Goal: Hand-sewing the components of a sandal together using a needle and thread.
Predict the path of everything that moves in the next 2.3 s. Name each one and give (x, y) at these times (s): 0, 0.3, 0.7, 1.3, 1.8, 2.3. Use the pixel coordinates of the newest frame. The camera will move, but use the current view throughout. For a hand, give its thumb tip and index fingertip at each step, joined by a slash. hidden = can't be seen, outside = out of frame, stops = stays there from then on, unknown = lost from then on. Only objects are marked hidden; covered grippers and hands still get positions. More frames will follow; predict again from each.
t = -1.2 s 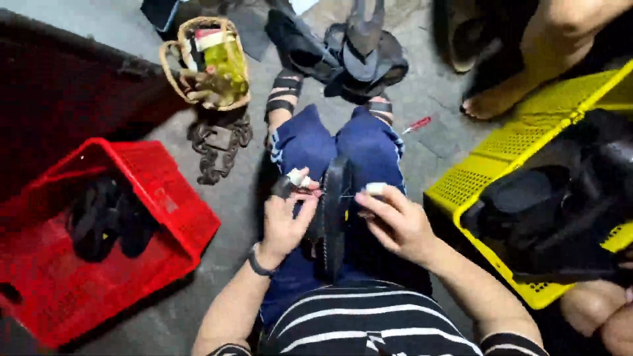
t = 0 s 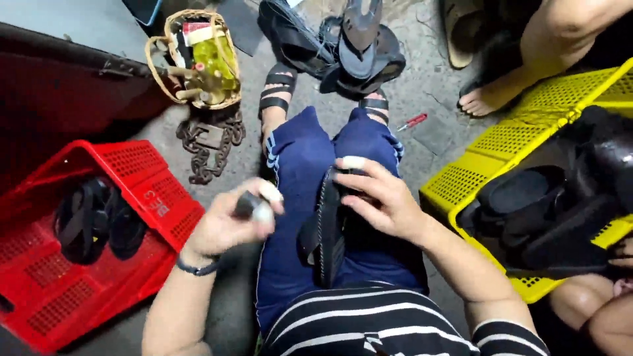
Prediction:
sewing needle with thread: (357, 201) (364, 201) (354, 204) hidden hidden (318, 209)
left hand: (273, 231)/(279, 209) (341, 234)/(327, 178) (333, 232)/(317, 174) (328, 228)/(317, 200) (331, 236)/(315, 209) (308, 217)/(311, 214)
right hand: (344, 201)/(333, 179) (358, 222)/(346, 205) (369, 211)/(363, 184) (362, 211)/(334, 193) (345, 214)/(338, 196) (342, 217)/(340, 202)

